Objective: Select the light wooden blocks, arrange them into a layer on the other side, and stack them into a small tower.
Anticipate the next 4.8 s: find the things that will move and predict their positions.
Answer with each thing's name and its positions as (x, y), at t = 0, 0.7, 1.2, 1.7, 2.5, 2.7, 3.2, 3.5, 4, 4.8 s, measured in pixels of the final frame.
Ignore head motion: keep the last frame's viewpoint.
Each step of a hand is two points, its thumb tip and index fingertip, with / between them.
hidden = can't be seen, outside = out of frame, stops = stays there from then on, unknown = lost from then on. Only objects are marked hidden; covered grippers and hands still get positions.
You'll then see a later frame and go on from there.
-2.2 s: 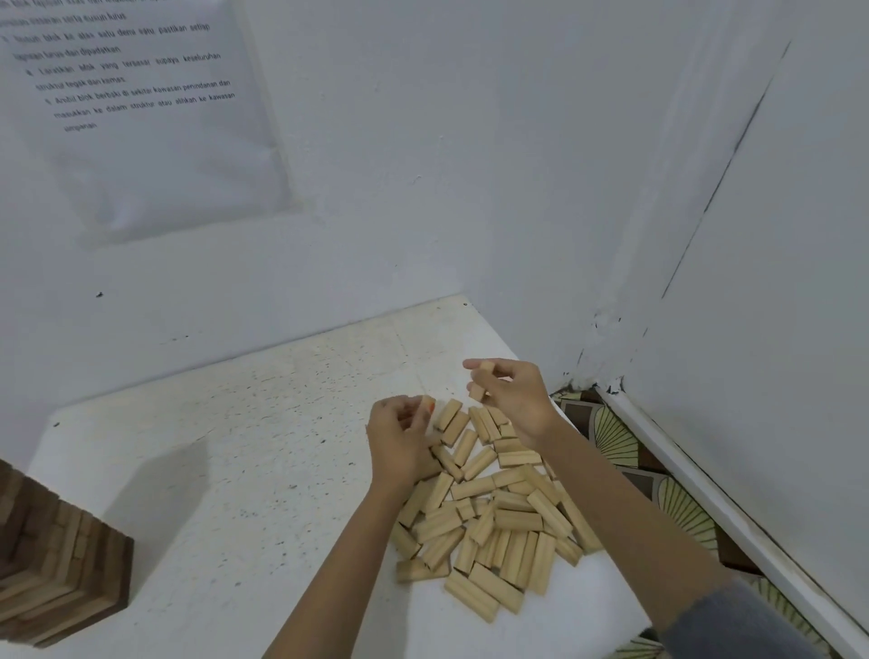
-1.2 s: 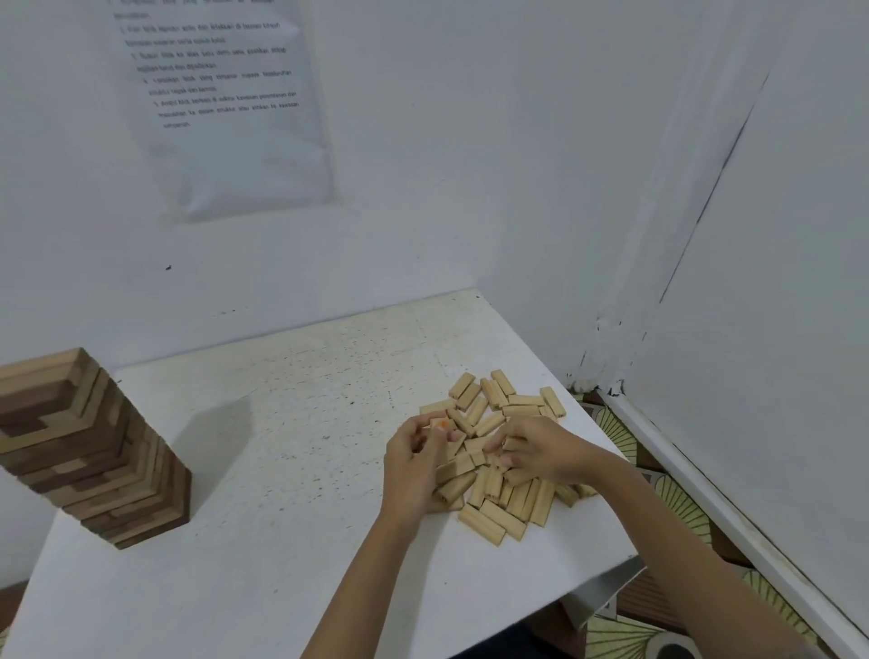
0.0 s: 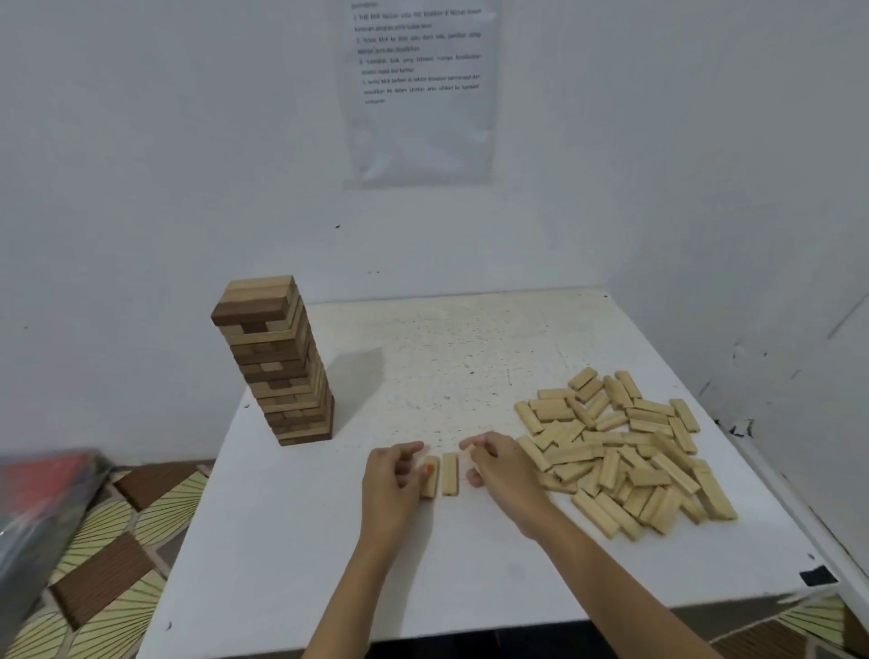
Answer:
light wooden block: (430, 477) (431, 472) (421, 465) (399, 436) (389, 409) stops
light wooden block: (449, 474) (449, 474) (435, 464) (412, 435) (400, 409) stops
light wooden block: (475, 458) (463, 469) (450, 462) (426, 434) (413, 408) stops
left hand: (421, 463)/(420, 442) (431, 500)/(437, 489) (431, 488)/(436, 488) (400, 457)/(411, 455) (389, 440)/(395, 427) (389, 435)/(395, 425) (389, 431)/(395, 425) (389, 431)/(395, 423) (389, 430)/(393, 421) (504, 410)/(509, 423)
right hand: (476, 449)/(458, 450) (458, 497)/(451, 477) (441, 490)/(438, 483) (419, 457)/(416, 453) (405, 427)/(405, 425) (405, 427)/(404, 423) (406, 426)/(404, 422) (406, 427)/(404, 422) (406, 424)/(406, 420) (540, 401)/(540, 400)

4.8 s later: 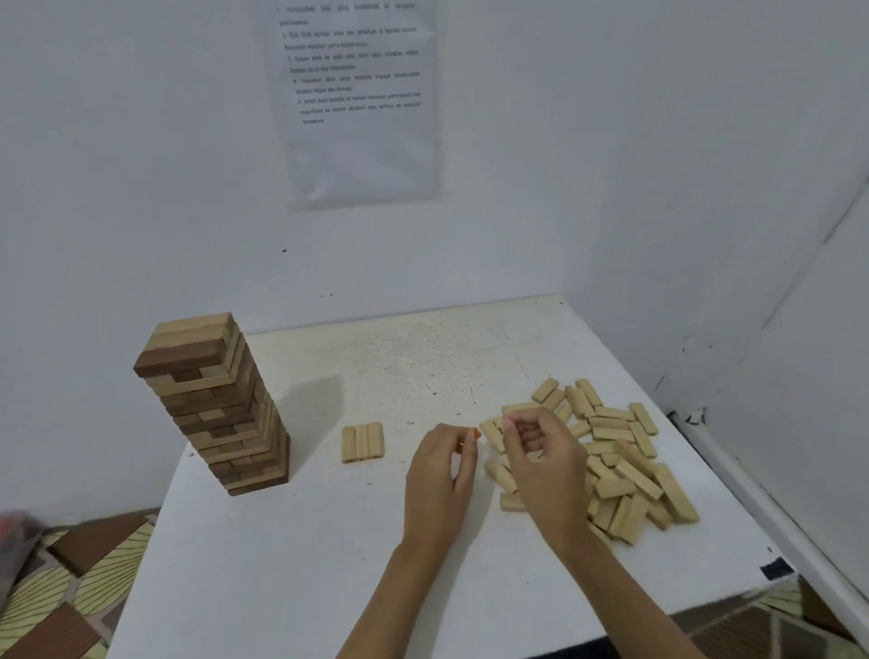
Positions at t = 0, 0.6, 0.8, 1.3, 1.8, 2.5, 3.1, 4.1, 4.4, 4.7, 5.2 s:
light wooden block: hidden hidden hidden hidden (568, 425) (551, 428) (498, 434) (408, 511) (412, 510) (414, 515) (416, 518)
light wooden block: hidden hidden hidden hidden hidden hidden (576, 431) (457, 484) (446, 493) (437, 491) (415, 487)
left hand: (469, 436)/(476, 447) (571, 462)/(562, 451) (561, 471)/(563, 452) (586, 449)/(575, 432) (577, 418)/(575, 415) (563, 419)/(564, 416) (490, 427)/(491, 400) (392, 491)/(394, 474) (398, 502)/(399, 474) (403, 502)/(409, 471) (402, 547)/(370, 477)
right hand: (506, 423)/(505, 422) (623, 455)/(628, 443) (624, 450)/(628, 445) (656, 428)/(658, 423) (634, 434)/(626, 419) (626, 429)/(631, 431) (543, 421)/(540, 427) (455, 465)/(451, 478) (450, 483)/(456, 500) (405, 536)/(420, 484) (430, 512)/(447, 454)

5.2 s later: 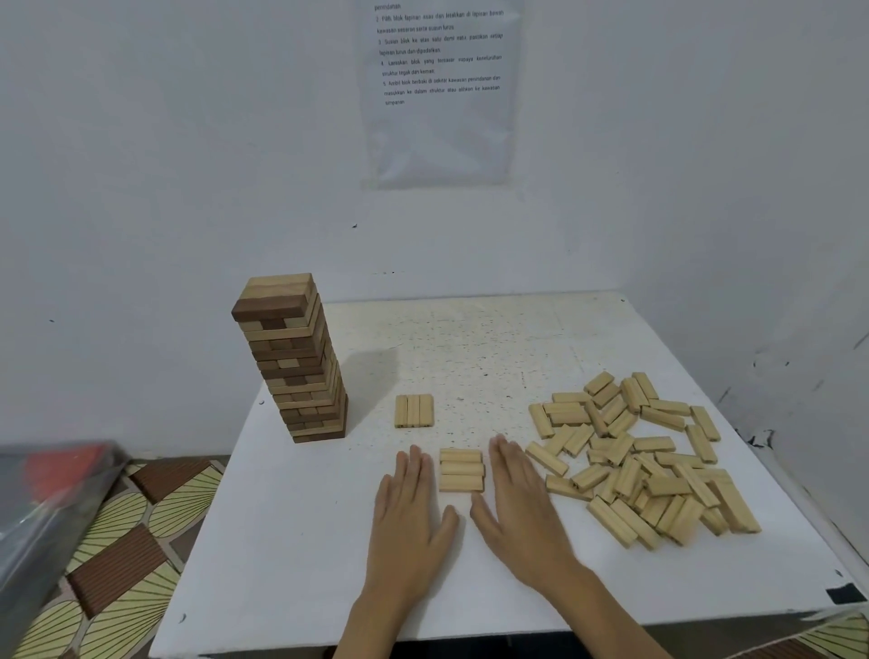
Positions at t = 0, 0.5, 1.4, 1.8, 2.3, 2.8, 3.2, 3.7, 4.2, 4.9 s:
left hand: (446, 507)/(419, 441) (451, 498)/(431, 442) (450, 497)/(435, 456) stops
right hand: (473, 481)/(494, 430) (483, 477)/(495, 458) (485, 478)/(497, 455) (483, 480)/(497, 459) (484, 480)/(494, 465) (469, 484)/(460, 447) (464, 488)/(462, 465) (472, 485)/(467, 468) (463, 487)/(463, 487) (487, 483)/(495, 455)

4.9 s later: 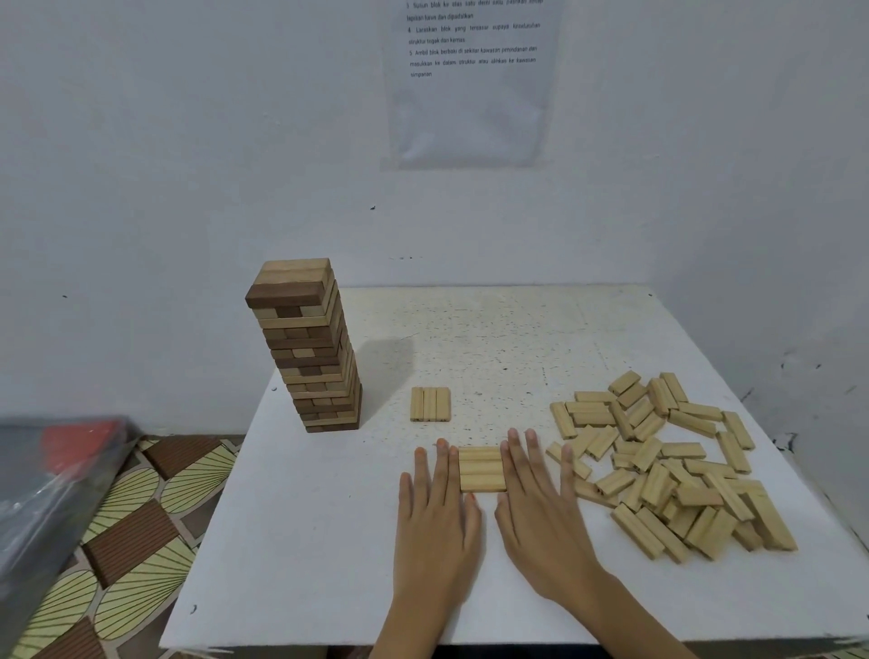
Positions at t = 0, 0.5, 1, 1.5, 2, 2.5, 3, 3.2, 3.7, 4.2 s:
light wooden block: (482, 482) (483, 483) (483, 483) (481, 483) (468, 459) (432, 403) stops
light wooden block: (481, 467) (481, 468) (481, 468) (480, 467) (468, 443) (432, 390) stops
light wooden block: (481, 454) (480, 454) (478, 455) (478, 454) (467, 429) (431, 380) stops
left hand: (465, 502)/(448, 458) (464, 501)/(447, 455) (465, 501)/(449, 459) (464, 499)/(450, 455) (443, 457)/(442, 417) (405, 392)/(417, 372) (410, 395)/(414, 370) (409, 398)/(413, 372) (413, 400)/(416, 378) (432, 395)/(416, 372)
right hand: (506, 484)/(514, 453) (503, 482)/(506, 445) (476, 492)/(479, 471) (476, 490)/(475, 469) (464, 466)/(468, 433) (429, 413)/(432, 378) (425, 411)/(428, 375) (426, 412)/(428, 377) (427, 411)/(431, 372) (430, 415)/(430, 360)

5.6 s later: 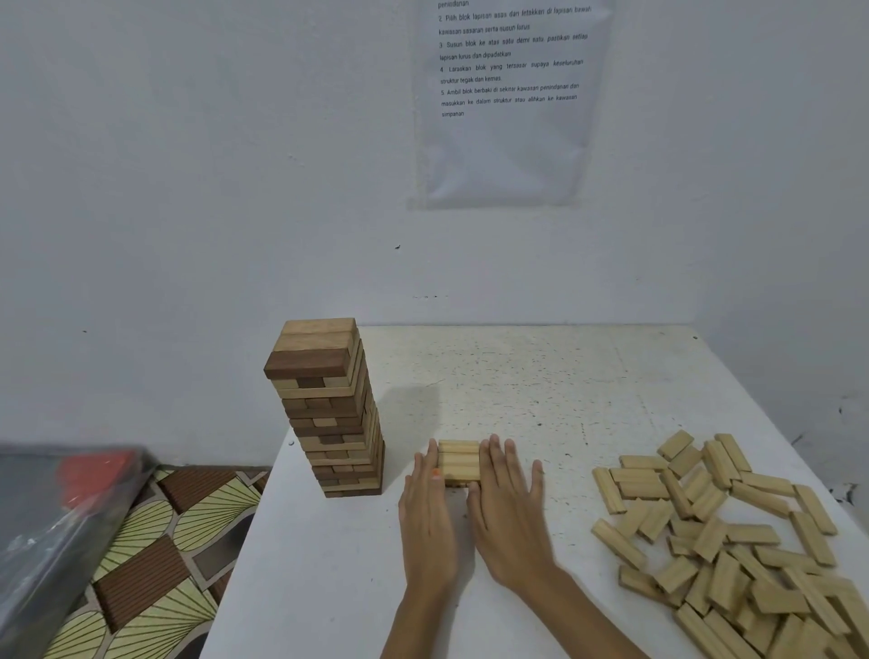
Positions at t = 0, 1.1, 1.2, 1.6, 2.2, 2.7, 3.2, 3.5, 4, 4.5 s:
light wooden block: hidden hidden hidden hidden (701, 547) (664, 523) (583, 529) (510, 542) (489, 558) (502, 553)
light wooden block: hidden (709, 539) (709, 539) (709, 539) (709, 539) (692, 539) (630, 549) (539, 560) (511, 549) (517, 549)
light wooden block: (779, 598) (779, 598) (779, 598) hidden hidden hidden (665, 544) (571, 550) (552, 540) (536, 557)
left hand: (439, 475)/(438, 442) (534, 503)/(540, 465) (583, 519)/(592, 482) (700, 564)/(707, 536) (691, 540)/(719, 536) (672, 513)/(681, 509) (582, 515)/(582, 500) (501, 531)/(504, 508) (469, 546)/(471, 523) (503, 567)/(491, 511)
right hand: (479, 472)/(489, 464) (584, 494)/(568, 473) (632, 501)/(615, 484) (758, 585)/(742, 554) (800, 582)/(812, 571) (689, 541)/(721, 513) (625, 530)/(632, 518) (542, 540)/(539, 530) (546, 525)/(528, 519) (536, 551)/(531, 506)

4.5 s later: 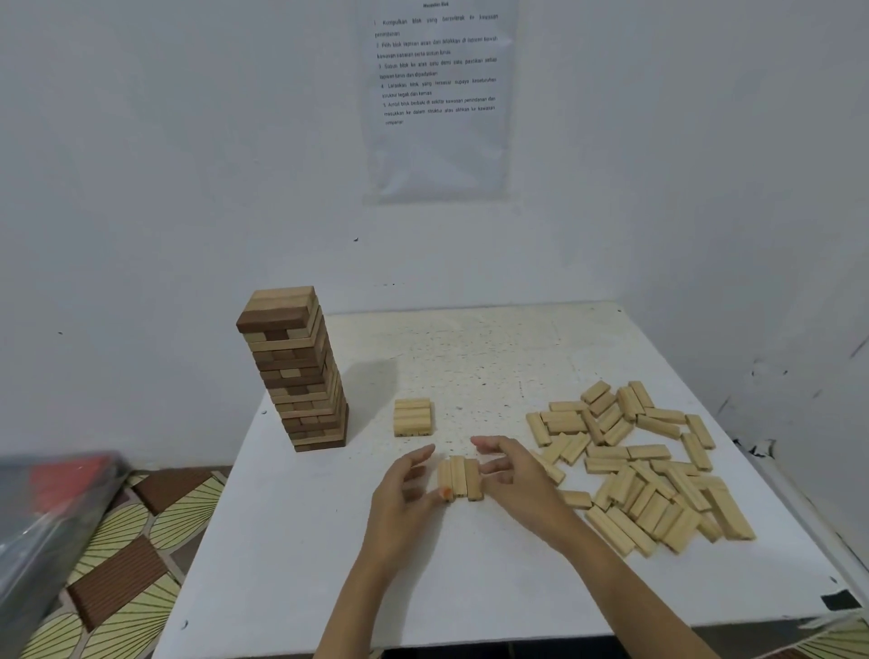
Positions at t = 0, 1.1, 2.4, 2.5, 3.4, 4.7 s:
light wooden block: (447, 480) (443, 485) (411, 422) (407, 416) (402, 408) (400, 407)
light wooden block: (459, 476) (457, 484) (424, 423) (420, 416) (413, 409) (411, 407)
light wooden block: (474, 480) (471, 483) (436, 418) (430, 410) (423, 403) (420, 401)
left hand: (447, 489)/(436, 446) (457, 509)/(442, 447) (418, 446)/(400, 409) (415, 438)/(399, 405) (401, 431)/(395, 403) (377, 408)/(393, 399)
right hand: (475, 476)/(471, 441) (464, 509)/(463, 437) (424, 444)/(431, 393) (419, 435)/(426, 386) (411, 427)/(417, 382) (408, 431)/(411, 380)

